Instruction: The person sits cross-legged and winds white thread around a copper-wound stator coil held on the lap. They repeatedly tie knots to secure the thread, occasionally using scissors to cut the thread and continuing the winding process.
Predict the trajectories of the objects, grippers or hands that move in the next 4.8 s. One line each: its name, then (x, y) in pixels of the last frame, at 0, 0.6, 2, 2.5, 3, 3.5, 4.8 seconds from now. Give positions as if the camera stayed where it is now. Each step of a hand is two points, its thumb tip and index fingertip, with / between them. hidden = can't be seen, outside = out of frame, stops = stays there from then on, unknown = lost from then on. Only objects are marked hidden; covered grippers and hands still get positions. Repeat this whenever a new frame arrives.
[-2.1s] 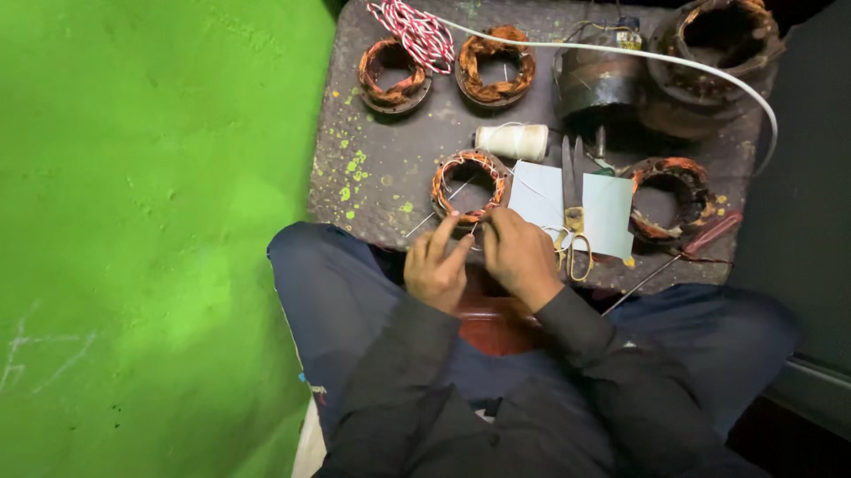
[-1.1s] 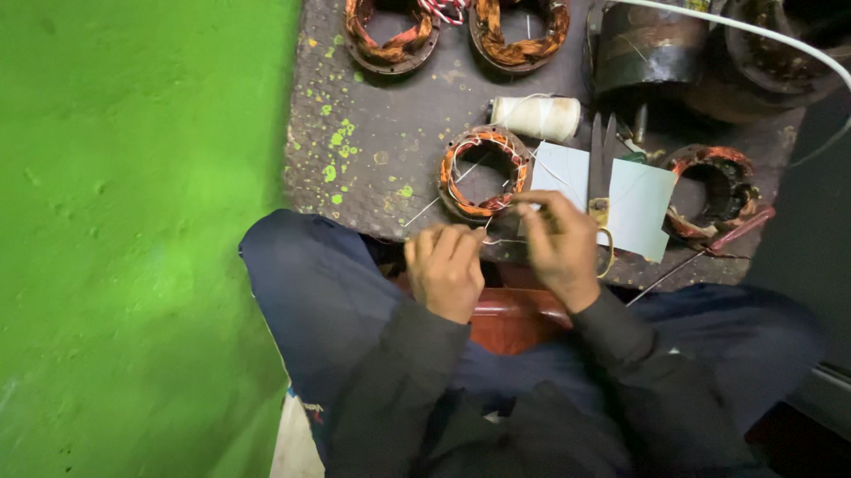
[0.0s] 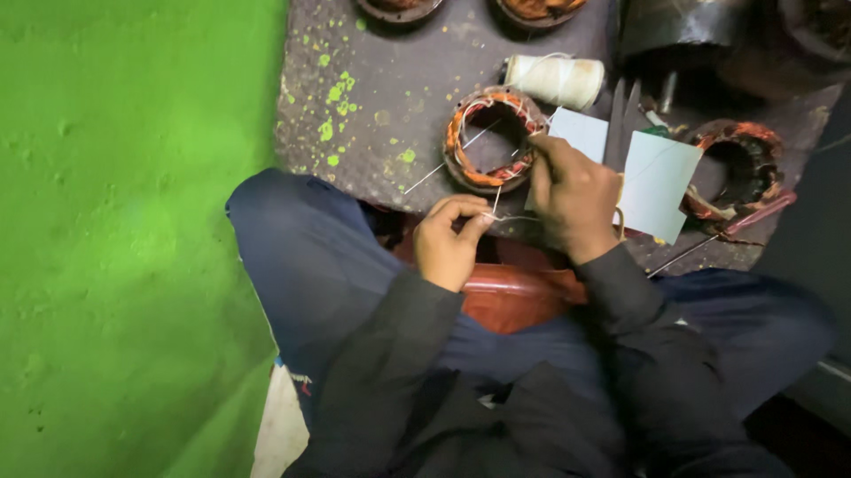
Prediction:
length of white thread: (500, 216) (507, 219) hidden (475, 223) (416, 252) (413, 242) (469, 248)
left hand: (488, 216)/(484, 209) (500, 226)/(497, 217) (494, 232)/(496, 225) (498, 232)/(496, 217) (489, 213)/(487, 208) (489, 228)/(460, 209) (472, 263)/(491, 279)
right hand: (539, 153)/(533, 139) (530, 154)/(527, 145) (497, 203)/(475, 181) (447, 311)/(443, 307) (540, 193)/(547, 169) (497, 181)/(497, 170) (493, 180)/(516, 166)

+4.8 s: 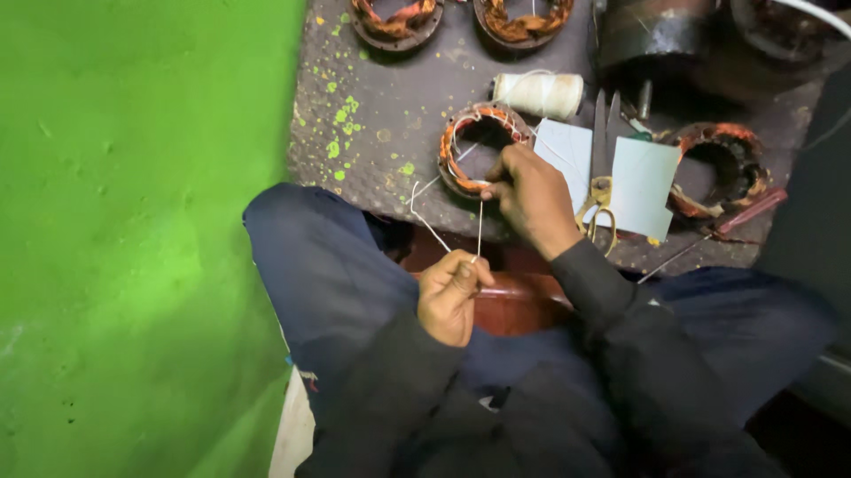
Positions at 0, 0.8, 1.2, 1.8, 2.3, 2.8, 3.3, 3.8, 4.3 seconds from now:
copper-wound stator laced with white thread: (485, 151) (507, 146) (507, 146) (486, 140) (489, 139) stops
length of white thread: (463, 252) (491, 272) (454, 250) (472, 234) (485, 232) (491, 213) (492, 203) (493, 200) (506, 212)
left hand: (464, 265)/(483, 281) (503, 299)/(501, 277) (448, 212)/(436, 173) (474, 181)/(482, 161) (485, 177)/(490, 172) (492, 177)/(501, 158) (486, 170)/(498, 161) (494, 171)/(502, 162) (493, 174)/(505, 165)
right hand: (484, 190)/(503, 176) (504, 209)/(494, 198) (508, 207)/(495, 198) (512, 207)/(498, 191) (515, 206)/(502, 199) (497, 211)/(498, 203) (500, 203)/(513, 198) (498, 216)/(491, 217) (529, 223)/(525, 217)

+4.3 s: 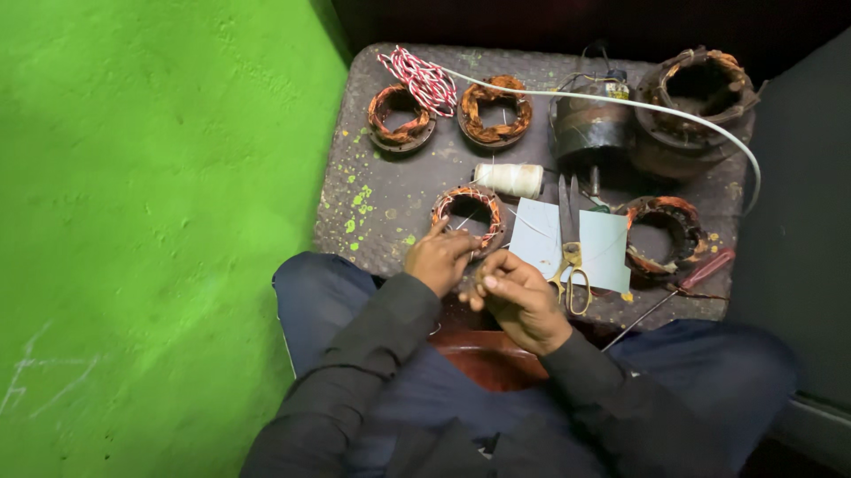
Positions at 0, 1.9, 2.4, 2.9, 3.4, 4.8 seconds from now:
length of white thread: (472, 272) hidden (475, 255) (471, 256) (492, 257) (473, 254)
left hand: (469, 250)/(478, 242) (464, 252)/(473, 248) (459, 257)/(466, 246) stops

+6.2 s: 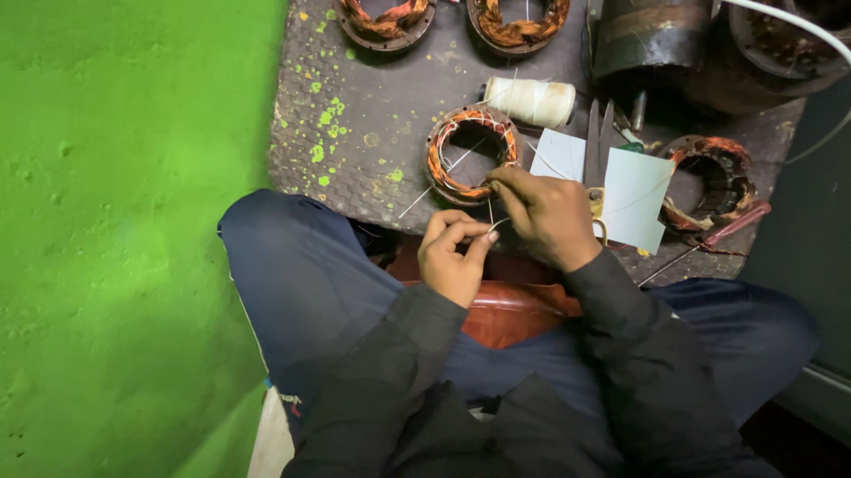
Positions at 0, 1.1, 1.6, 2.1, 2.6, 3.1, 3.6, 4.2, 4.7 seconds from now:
copper-wound stator laced with white thread: (473, 155) (480, 155) (483, 160) (506, 172) (506, 167) (499, 168) (483, 172) stops
length of white thread: (495, 223) (494, 201) (485, 203) (496, 226) (496, 225) (480, 222) (493, 216) (449, 285) (451, 269)
left hand: (492, 234)/(488, 228) (461, 202)/(457, 198) (453, 202)/(455, 198) (467, 224)/(471, 225) (469, 222)/(473, 222) (462, 220)/(465, 217) (475, 206)/(474, 203) (491, 196)/(483, 190) (481, 204)/(472, 198)
right hand: (496, 186)/(495, 174) (536, 143)/(532, 135) (520, 166)/(517, 157) (534, 202)/(531, 192) (530, 202)/(528, 192) (496, 207)/(493, 197) (505, 228)/(511, 198) (421, 419)/(427, 410) (499, 211)/(492, 199)

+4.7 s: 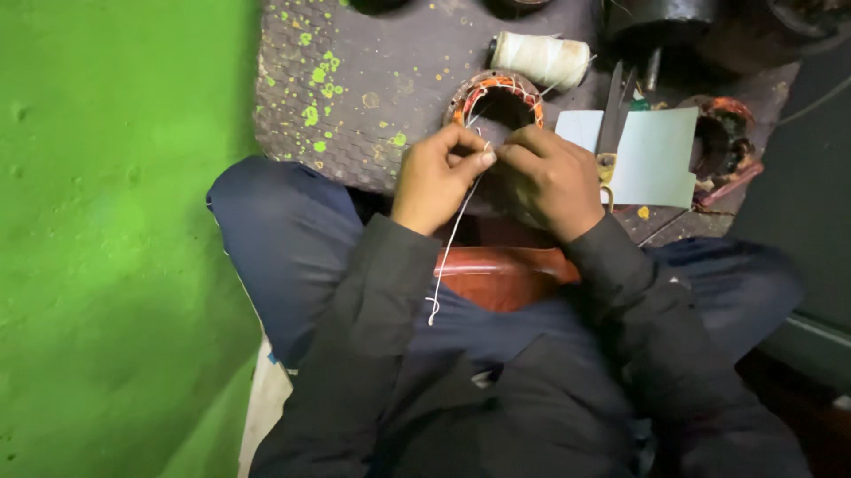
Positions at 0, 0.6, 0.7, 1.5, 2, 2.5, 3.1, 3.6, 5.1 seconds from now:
copper-wound stator laced with white thread: (496, 117) (497, 118) (494, 116) (494, 122) (497, 118) (491, 131) (495, 132) (515, 109) (497, 107)
length of white thread: (455, 228) (462, 177) (461, 174) (486, 190) (486, 191) (483, 202) (496, 201) (661, 261) (531, 144)
left hand: (486, 157)/(476, 150) (462, 195)/(471, 194) (451, 193)/(464, 197) (474, 201)/(491, 211) (475, 207)/(494, 222) (491, 229)/(503, 242) (511, 260)/(507, 255) (515, 171)/(530, 156) (518, 158)/(523, 143)
right hand: (508, 164)/(502, 150) (491, 164)/(509, 150) (490, 172)/(508, 153) (493, 165)/(511, 156) (503, 159)/(515, 158) (493, 168)/(507, 153) (498, 232)/(496, 210) (808, 367)/(768, 331) (541, 154)/(538, 137)

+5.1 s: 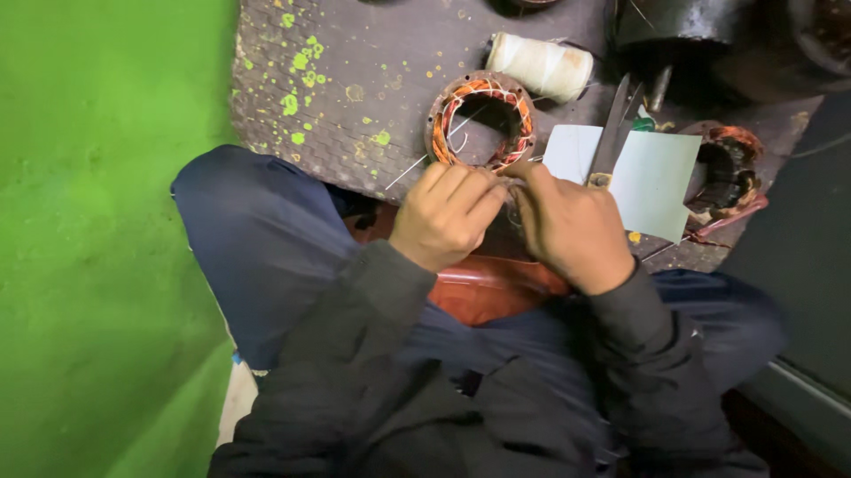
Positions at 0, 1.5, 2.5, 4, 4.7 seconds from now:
length of white thread: (508, 183) (486, 215) (478, 235) (418, 193) (455, 246)
left hand: (492, 198)/(498, 184) (488, 231)/(479, 223) (473, 237)/(471, 233) (399, 207)/(388, 200) (440, 283)/(452, 281)
right hand: (519, 194)/(518, 175) (496, 171)/(493, 162) (473, 208)/(459, 189) (480, 186)/(494, 180) (476, 189)/(499, 179)

